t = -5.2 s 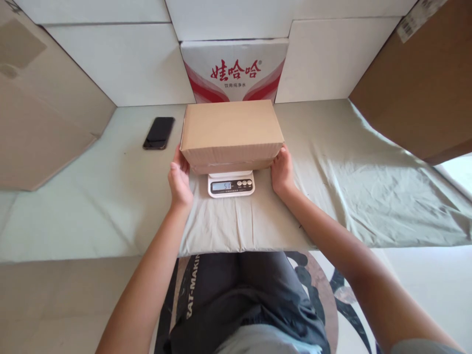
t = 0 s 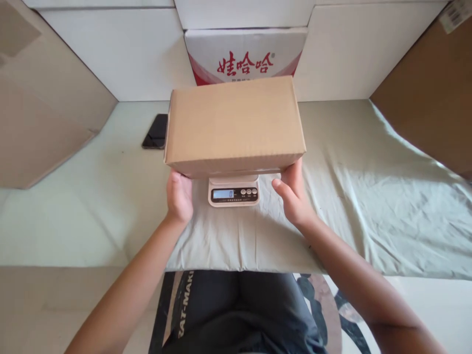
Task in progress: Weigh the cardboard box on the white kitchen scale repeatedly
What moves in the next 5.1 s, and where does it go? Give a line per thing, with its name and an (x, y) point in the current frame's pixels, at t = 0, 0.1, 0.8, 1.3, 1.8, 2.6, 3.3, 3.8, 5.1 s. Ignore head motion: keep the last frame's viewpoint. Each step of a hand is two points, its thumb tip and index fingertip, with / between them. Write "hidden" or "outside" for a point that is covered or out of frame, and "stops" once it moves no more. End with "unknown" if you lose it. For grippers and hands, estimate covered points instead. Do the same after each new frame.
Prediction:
small brown cardboard box: (235, 130) (235, 134) (234, 140) stops
left hand: (173, 173)/(194, 155) (174, 173)/(192, 155) (173, 171)/(196, 153) (175, 172)/(197, 152) (170, 172)/(183, 145) (161, 161)/(170, 138) (160, 159)/(174, 139) (160, 161)/(182, 141) (170, 171)/(197, 149)
right hand: (276, 181)/(281, 136) (275, 182)/(281, 137) (268, 178)/(275, 141) (269, 176)/(275, 140) (288, 167)/(294, 134) (296, 155)/(294, 137) (296, 153)/(291, 138) (299, 151)/(291, 137) (294, 162)/(271, 141)

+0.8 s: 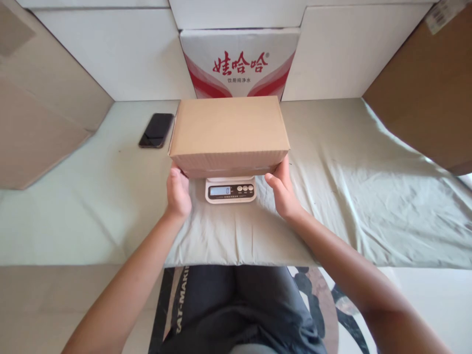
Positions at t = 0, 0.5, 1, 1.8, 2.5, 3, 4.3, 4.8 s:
small brown cardboard box: (229, 138) (229, 139) (230, 139) (230, 139) (230, 139) (230, 139) (230, 139) (227, 96)
left hand: (170, 169)/(192, 151) (172, 169)/(194, 150) (167, 169)/(180, 143) (158, 160)/(166, 137) (157, 157)/(171, 138) (157, 159)/(179, 140) (167, 168)/(194, 147) (150, 108)/(187, 105)
right hand: (263, 174)/(269, 138) (264, 172)/(270, 138) (282, 163)/(288, 131) (290, 152)/(289, 135) (290, 150)/(286, 135) (293, 148)/(286, 135) (287, 158)/(265, 138) (288, 107)/(268, 88)

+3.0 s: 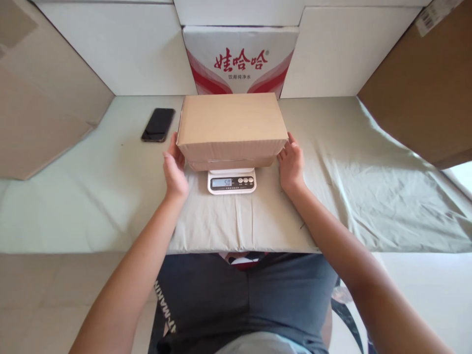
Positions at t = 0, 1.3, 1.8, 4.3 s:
small brown cardboard box: (232, 132) (233, 132) (230, 90) (229, 103)
left hand: (162, 150)/(182, 133) (173, 157)/(197, 139) (158, 100)/(192, 99) (172, 111)/(196, 104)
right hand: (291, 141)/(284, 130) (286, 149)/(265, 132) (287, 101)/(268, 84) (269, 108)/(260, 99)

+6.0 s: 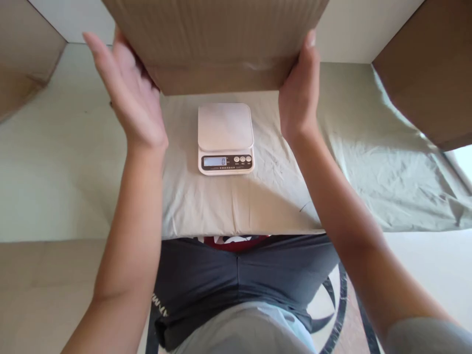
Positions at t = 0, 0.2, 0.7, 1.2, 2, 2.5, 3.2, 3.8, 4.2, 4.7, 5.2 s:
small brown cardboard box: (220, 34) (225, 58) (227, 83) (226, 86) (225, 90) stops
left hand: (86, 55)/outside (109, 94)/(168, 83) (131, 126)/(181, 108) (129, 128)/(177, 111) (145, 121)/(175, 112) (114, 114)/(130, 90) (141, 107)/(157, 94) (148, 108)/(172, 105) (152, 110)/(174, 113) (155, 108)/(178, 118) (156, 112)/(176, 120)

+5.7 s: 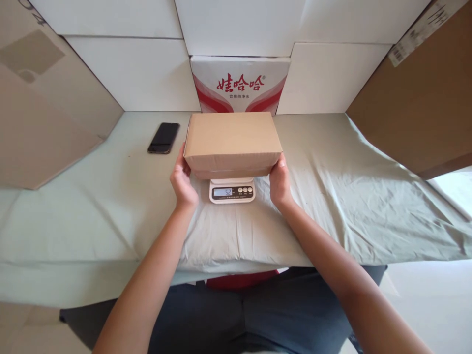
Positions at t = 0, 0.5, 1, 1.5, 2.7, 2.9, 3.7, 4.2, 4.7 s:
small brown cardboard box: (233, 147) (233, 144) (229, 109) (231, 123) (231, 123) (231, 123) (225, 106) (228, 138) (232, 145)
left hand: (176, 161)/(190, 148) (181, 156)/(198, 152) (186, 115)/(198, 117) (194, 123)/(204, 126) (184, 131)/(194, 121) (186, 129)/(195, 121) (181, 118)/(194, 119) (183, 170)/(193, 154) (190, 173)/(198, 158)
right hand: (281, 159)/(269, 140) (281, 158)/(269, 138) (273, 115)/(262, 103) (269, 123)/(258, 116) unknown

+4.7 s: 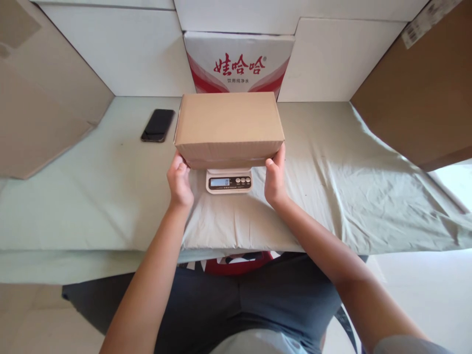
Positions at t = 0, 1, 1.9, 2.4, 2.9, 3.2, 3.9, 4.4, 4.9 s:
left hand: (184, 161)/(193, 145) (182, 159)/(186, 141) (171, 155)/(175, 138) (168, 154)/(173, 137) (165, 153)/(168, 135) (163, 151)/(170, 134) (167, 150)/(174, 136) (170, 150)/(176, 137) (166, 150)/(178, 137)
right hand: (265, 160)/(274, 128) (284, 151)/(289, 128) (290, 142)/(284, 134) (287, 140)/(281, 132) stops

